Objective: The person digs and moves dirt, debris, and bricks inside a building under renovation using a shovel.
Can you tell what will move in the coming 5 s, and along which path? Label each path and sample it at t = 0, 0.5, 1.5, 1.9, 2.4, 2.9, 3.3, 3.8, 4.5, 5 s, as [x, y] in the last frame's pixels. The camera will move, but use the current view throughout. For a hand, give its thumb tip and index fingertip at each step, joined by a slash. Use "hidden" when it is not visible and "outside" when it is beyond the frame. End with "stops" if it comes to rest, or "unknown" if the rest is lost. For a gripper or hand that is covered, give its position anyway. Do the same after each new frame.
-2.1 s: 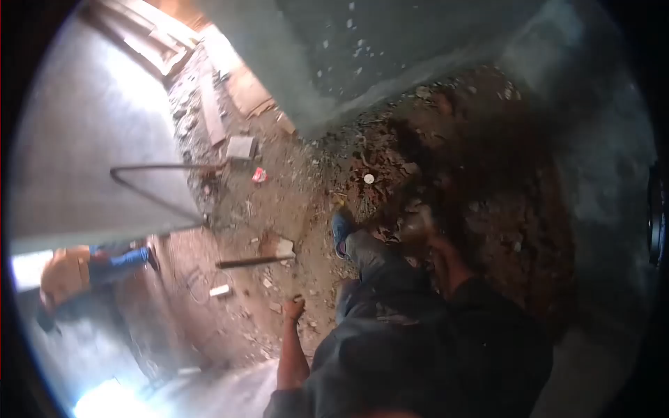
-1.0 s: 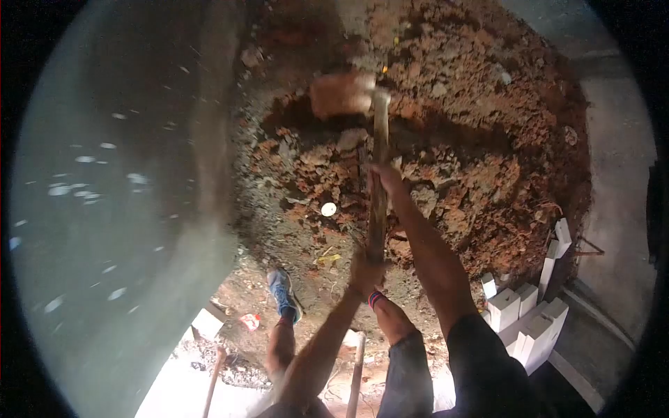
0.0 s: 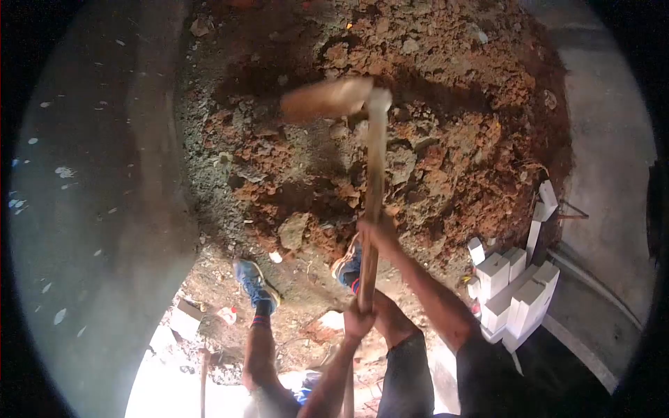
wooden-handled hoe: [375, 162] [384, 176] [278, 175] [302, 267] [322, 183] [397, 245] [469, 251] [465, 224] [452, 121] [432, 212]
left hand: [373, 307]/[361, 299] [377, 296]/[372, 291] [315, 299]/[310, 298] [269, 298]/[261, 288] [340, 308]/[336, 297] [403, 380]/[400, 374] [451, 380]/[441, 376] [489, 342]/[480, 339] [471, 208]/[467, 208] [465, 313]/[464, 314]
right hand: [359, 219]/[361, 221] [370, 217]/[372, 217] [278, 221]/[282, 224] [320, 322]/[322, 322] [314, 222]/[318, 228] [397, 316]/[397, 305] [443, 288]/[447, 285] [463, 277]/[466, 259] [442, 137]/[444, 141] [433, 245]/[440, 229]

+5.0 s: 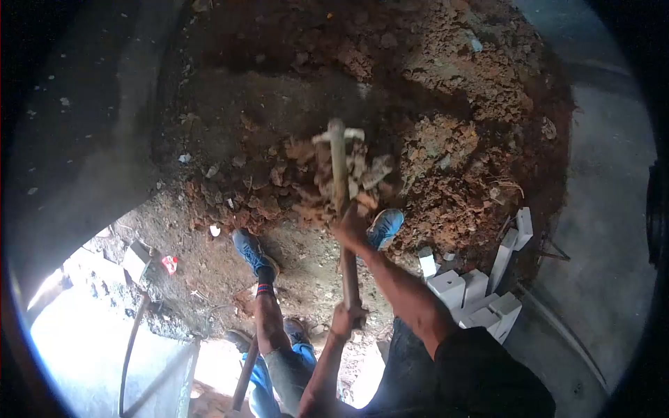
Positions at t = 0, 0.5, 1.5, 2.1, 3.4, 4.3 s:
wooden-handled hoe: [341, 188] [425, 125] [397, 230] [444, 162] [520, 350] [573, 180]
left hand: [361, 308]/[360, 310] [409, 256]/[402, 251] [377, 361]/[370, 351] [445, 240]/[441, 242] [214, 358]/[230, 352] [245, 234]/[242, 224]
right hand: [337, 224]/[352, 209] [408, 168]/[413, 162] [391, 275]/[390, 269] [436, 175]/[438, 175] [490, 368]/[486, 365] [565, 149]/[562, 155]

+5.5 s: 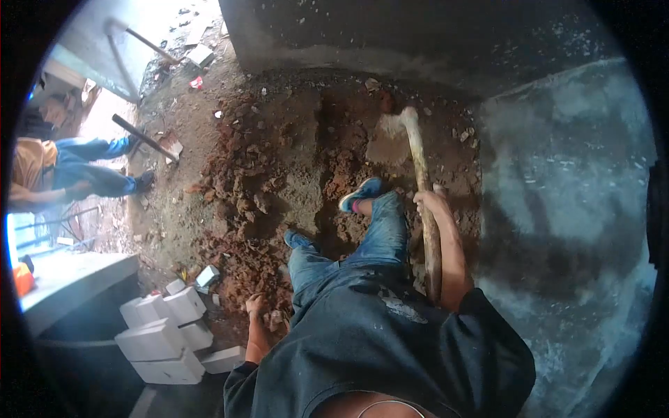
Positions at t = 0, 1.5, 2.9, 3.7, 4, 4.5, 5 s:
wooden-handled hoe: [420, 169] [372, 101] [346, 136] [362, 119] [427, 112] [416, 138] [436, 121]
left hand: [261, 293]/[263, 291] [359, 161]/[356, 158] [372, 158]/[373, 159] [391, 123]/[394, 125] [443, 165]/[435, 165] [388, 159]/[385, 160] [400, 168]/[399, 164]
right hand: [417, 199]/[422, 192] [364, 114]/[366, 114] [347, 148]/[348, 148] [368, 125]/[368, 127] [427, 124]/[425, 123] [406, 144]/[406, 146] [419, 133]/[419, 134]

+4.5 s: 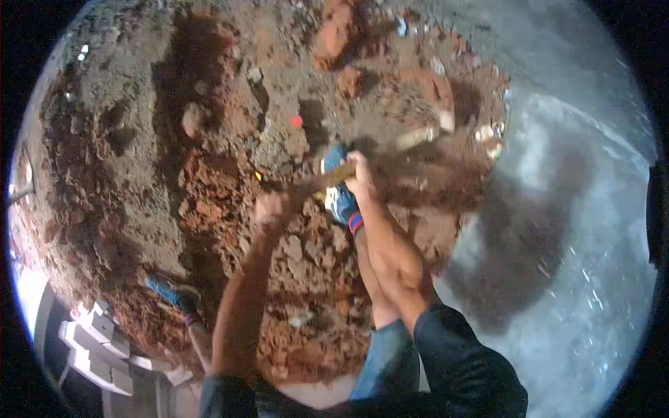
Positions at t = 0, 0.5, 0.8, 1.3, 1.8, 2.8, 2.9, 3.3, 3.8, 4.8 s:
wooden-handled hoe: [387, 152] [470, 189] [227, 72] [154, 124] [147, 212] [143, 270] [158, 283] [518, 292] [544, 294] [150, 189]
left hand: [290, 207]/[282, 208] [294, 291]/[295, 276] [242, 272]/[241, 255] [192, 244]/[195, 230] [199, 331]/[201, 321] outside/[239, 403] outside outside [360, 302]/[349, 287] [190, 300]/[182, 285]
right hand: [356, 155]/[354, 159] [387, 216]/[385, 218] [192, 150]/[205, 148] [163, 136]/[173, 133] [161, 227]/[169, 221] [181, 258]/[187, 258] [207, 281]/[215, 282] [435, 362]/[439, 351] [520, 285]/[517, 284] [151, 210]/[160, 190]

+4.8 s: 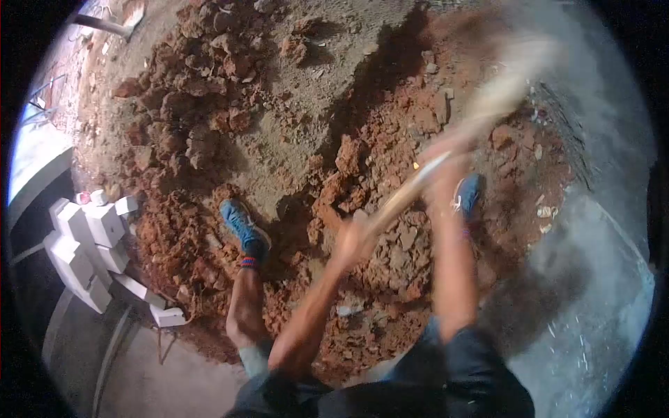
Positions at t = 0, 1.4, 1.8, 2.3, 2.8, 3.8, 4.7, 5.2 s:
wooden-handled hoe: [465, 131] [367, 181] [403, 189] [579, 270] [593, 335] [644, 149] [392, 193] [437, 76]
left hand: [392, 235]/[388, 218] [355, 313]/[354, 304] [447, 302]/[446, 306] [537, 413]/[528, 400] [509, 296]/[513, 279] [522, 144]/[522, 125] [336, 323]/[334, 308] [382, 212]/[379, 203]
right hand: [453, 142]/[457, 135] [353, 202]/[354, 204] [392, 191]/[394, 199] [565, 294]/[563, 301] [585, 316]/[588, 311] unknown

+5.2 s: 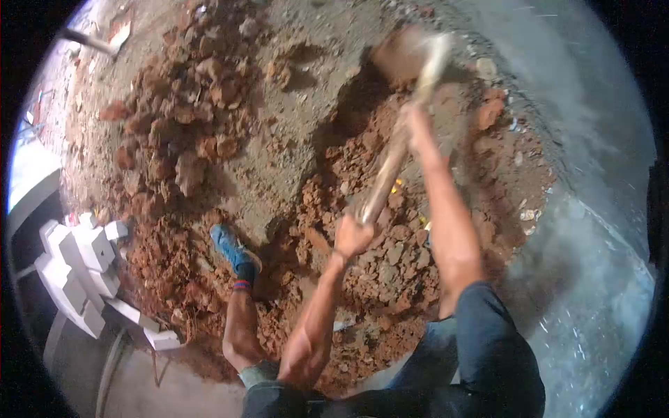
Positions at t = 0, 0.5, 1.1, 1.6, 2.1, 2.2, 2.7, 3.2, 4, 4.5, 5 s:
wooden-handled hoe: [418, 102] [479, 205] [406, 86] [372, 163] [359, 198] [360, 196] [483, 227] [565, 276] [509, 214] [650, 213] [356, 181]
left hand: [370, 236]/[367, 227] [357, 317]/[357, 303] [363, 185]/[359, 184] [339, 285]/[335, 285] [347, 318]/[345, 316] [359, 317]/[357, 312] [576, 368]/[576, 309] [489, 348]/[482, 328] [430, 362]/[418, 350] [557, 192]/[560, 167] [378, 276]/[370, 271]
right hand: [395, 123]/[395, 125] [417, 256]/[424, 244] [396, 97]/[396, 98] [358, 177]/[359, 182] [350, 214]/[352, 217] [355, 205]/[356, 209] [486, 234]/[489, 236] [542, 284]/[539, 286] [486, 261]/[485, 262] unknown

